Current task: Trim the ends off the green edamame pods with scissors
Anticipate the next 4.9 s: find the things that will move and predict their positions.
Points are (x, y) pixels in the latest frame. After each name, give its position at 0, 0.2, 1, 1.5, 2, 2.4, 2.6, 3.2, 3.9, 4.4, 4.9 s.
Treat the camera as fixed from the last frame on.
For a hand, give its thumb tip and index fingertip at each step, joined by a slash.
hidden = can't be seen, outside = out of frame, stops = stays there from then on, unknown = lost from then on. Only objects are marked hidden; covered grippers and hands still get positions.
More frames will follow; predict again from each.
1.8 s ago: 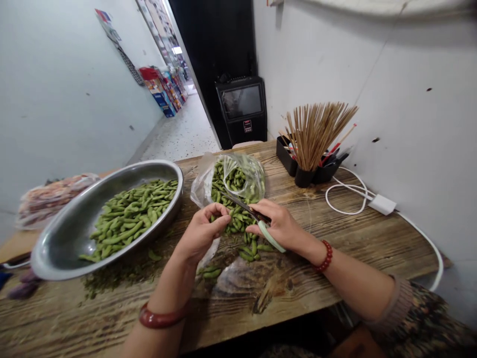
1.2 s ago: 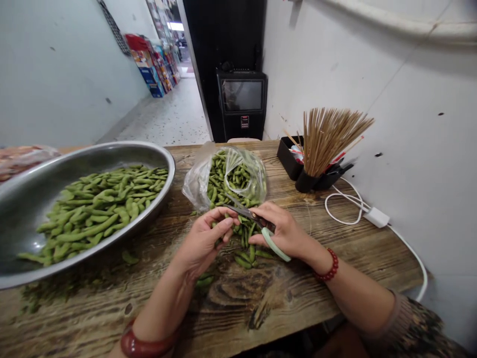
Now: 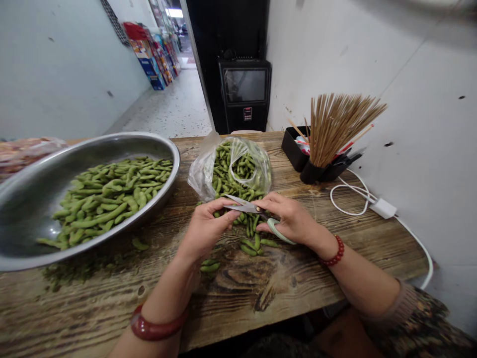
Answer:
scissors with mint green handles: (260, 211) (260, 212) (266, 205) (265, 208) (261, 209) (260, 213) (259, 213) (259, 213) (266, 209) (270, 207) (269, 210)
first handful of green edamame pods: (220, 213) (221, 214) (223, 213) (219, 213) (218, 216) (222, 215) (221, 214) (221, 216) (209, 212) (129, 204) hidden
second handful of green edamame pods: (210, 266) (210, 266) (210, 266) (210, 266) (210, 266) (210, 266) (210, 266) (210, 266) (210, 266) (210, 266) (211, 256)
left hand: (243, 213)/(243, 206) (246, 215)/(246, 212) (243, 211)/(247, 209) (239, 208)/(235, 206) (236, 205)/(232, 202) (243, 210)/(239, 206) (243, 211)/(238, 208) (243, 212)/(241, 211) (224, 196)/(221, 193) (155, 194)/(149, 186) (207, 261)/(212, 258)
right hand: (258, 228)/(250, 205) (258, 232)/(249, 207) (257, 221)/(255, 201) (256, 225)/(254, 204) (254, 232)/(250, 202) (255, 234)/(248, 206) (253, 236)/(247, 205) (255, 232)/(248, 209) (257, 227)/(255, 206) (261, 223)/(260, 201) (260, 227)/(258, 206)

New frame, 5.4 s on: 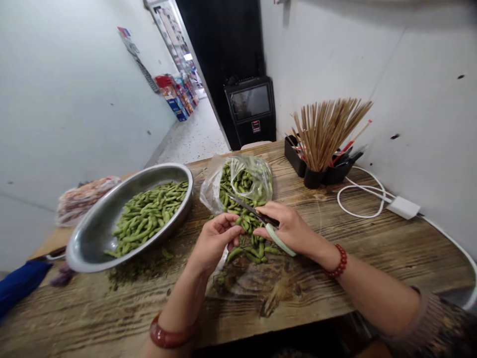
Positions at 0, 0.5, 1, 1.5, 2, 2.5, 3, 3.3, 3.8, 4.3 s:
scissors with mint green handles: (262, 219) (258, 222) (257, 230) (257, 231) (256, 225) (257, 226) (259, 224) (256, 227) (256, 229) (260, 224)
left hand: (245, 227)/(240, 221) (236, 225)/(237, 222) (241, 232)/(245, 232) (239, 231)/(240, 229) (230, 227)/(227, 223) (236, 228)/(239, 224) (234, 227)/(232, 223) (236, 228)/(235, 225) (237, 229)/(237, 229) (228, 229)/(229, 223)
right hand: (255, 234)/(252, 215) (255, 243)/(248, 218) (254, 252)/(245, 225) (256, 249)/(247, 229) (253, 247)/(245, 219) (254, 246)/(246, 223) (254, 246)/(249, 219) (254, 251)/(245, 221) (254, 248)/(245, 227) (254, 244)/(251, 223)

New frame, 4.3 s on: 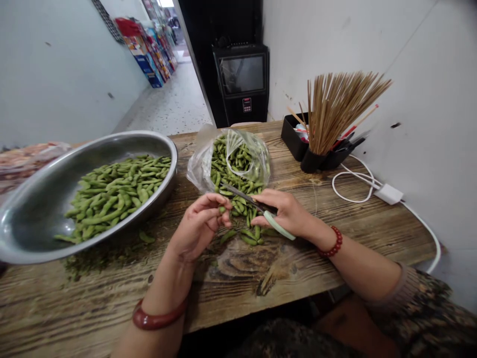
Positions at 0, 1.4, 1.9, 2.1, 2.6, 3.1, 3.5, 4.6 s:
scissors with mint green handles: (259, 206) (252, 214) (252, 217) (252, 216) (255, 206) (254, 209) (253, 211) (258, 203)
second handful of green edamame pods: (222, 211) (214, 218) (216, 219) (216, 218) (217, 209) (216, 210) (216, 214) (230, 224)
left hand: (224, 211)/(224, 204) (235, 217)/(238, 216) (239, 219)/(241, 219) (238, 219)/(240, 218) (227, 208)/(222, 207) (229, 210)/(223, 208) (234, 213)/(228, 211) (249, 226)/(249, 228)
right hand: (252, 227)/(248, 205) (250, 239)/(240, 208) (248, 240)/(240, 214) (250, 236)/(242, 214) (251, 231)/(244, 200) (250, 234)/(242, 203) (249, 238)/(240, 206) (252, 222)/(248, 199)

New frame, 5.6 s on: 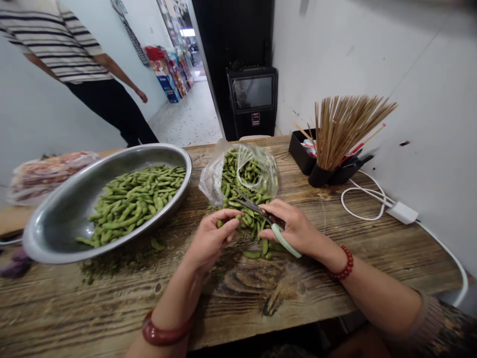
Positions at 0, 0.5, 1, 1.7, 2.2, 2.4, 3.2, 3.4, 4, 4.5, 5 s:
scissors with mint green handles: (268, 217) (262, 223) (262, 224) (263, 222) (262, 222) (261, 223) (269, 214) (269, 213) (267, 213) (263, 221) (262, 226)
second handful of green edamame pods: (223, 223) (225, 225) (225, 224) (221, 222) (224, 223) (224, 224) (227, 234) (236, 236) (239, 234) (224, 226) (223, 228)
left hand: (242, 220)/(241, 215) (247, 224)/(246, 222) (245, 223)/(244, 220) (238, 218)/(235, 208) (240, 222)/(239, 218) (242, 222)/(243, 221) (237, 218)/(241, 223) (253, 237)/(253, 249) (251, 238)/(250, 242) (242, 224)/(244, 222) (243, 227)/(245, 227)
right hand: (260, 236)/(256, 209) (257, 251)/(249, 217) (259, 246)/(251, 223) (259, 244)/(251, 215) (259, 243)/(251, 216) (259, 246)/(251, 218) (262, 233)/(259, 210) (262, 232)/(259, 210) (262, 231)/(258, 212) (260, 247)/(253, 215) (260, 252)/(249, 222)

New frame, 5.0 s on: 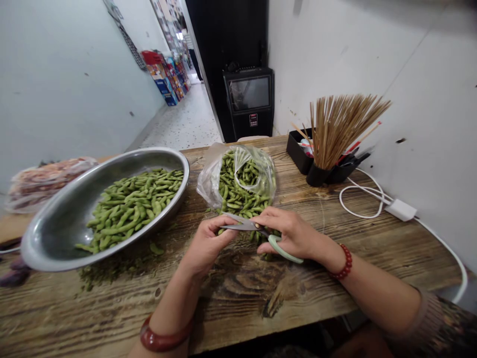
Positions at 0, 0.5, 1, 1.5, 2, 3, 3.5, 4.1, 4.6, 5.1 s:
scissors with mint green handles: (261, 228) (261, 227) (264, 219) (262, 221) (259, 224) (267, 215) (265, 218) (261, 222) (260, 227) (264, 216)
second handful of green edamame pods: (221, 231) (222, 229) (221, 221) (219, 221) (223, 225) (218, 221) (222, 221) (223, 225) (226, 229) (220, 219)
left hand: (241, 229)/(244, 229) (239, 229)/(241, 227) (235, 222)/(229, 219) (232, 220)/(229, 216) (242, 224)/(235, 223) (233, 217)/(235, 214) (232, 219)/(232, 220) (241, 224)/(238, 219) (247, 228)/(247, 224) (233, 216)/(230, 218)
right hand: (259, 254)/(248, 224) (261, 248)/(251, 226) (260, 238)/(254, 217) (258, 250)/(251, 216) (255, 255)/(249, 220) (259, 234)/(257, 213) (259, 237)/(255, 215) (258, 247)/(250, 216) (257, 247)/(249, 223) (259, 236)/(255, 213)

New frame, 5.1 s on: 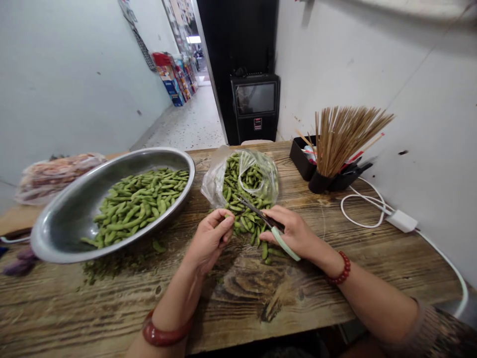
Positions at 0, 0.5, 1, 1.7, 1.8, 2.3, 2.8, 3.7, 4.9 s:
scissors with mint green handles: (267, 220) (261, 227) (261, 229) (266, 223) (264, 223) (263, 227) (264, 223) (261, 229) (260, 233)
second handful of green edamame pods: (224, 220) (223, 224) (224, 226) (202, 225) (207, 229) (216, 226) (214, 222) (225, 228) (227, 231)
left hand: (237, 218)/(233, 220) (238, 222)/(239, 218) (240, 223)/(242, 220) (208, 206)/(207, 218) (216, 210)/(212, 219) (220, 229)/(226, 226) (230, 220)/(229, 218) (244, 227)/(242, 229) (248, 233)/(247, 231)
right hand: (261, 239)/(258, 216) (258, 250)/(251, 220) (256, 250)/(250, 222) (260, 240)/(256, 218) (260, 241)/(256, 219) (258, 245)/(255, 223) (259, 241)/(256, 218) (258, 253)/(250, 222) (257, 256)/(249, 230)

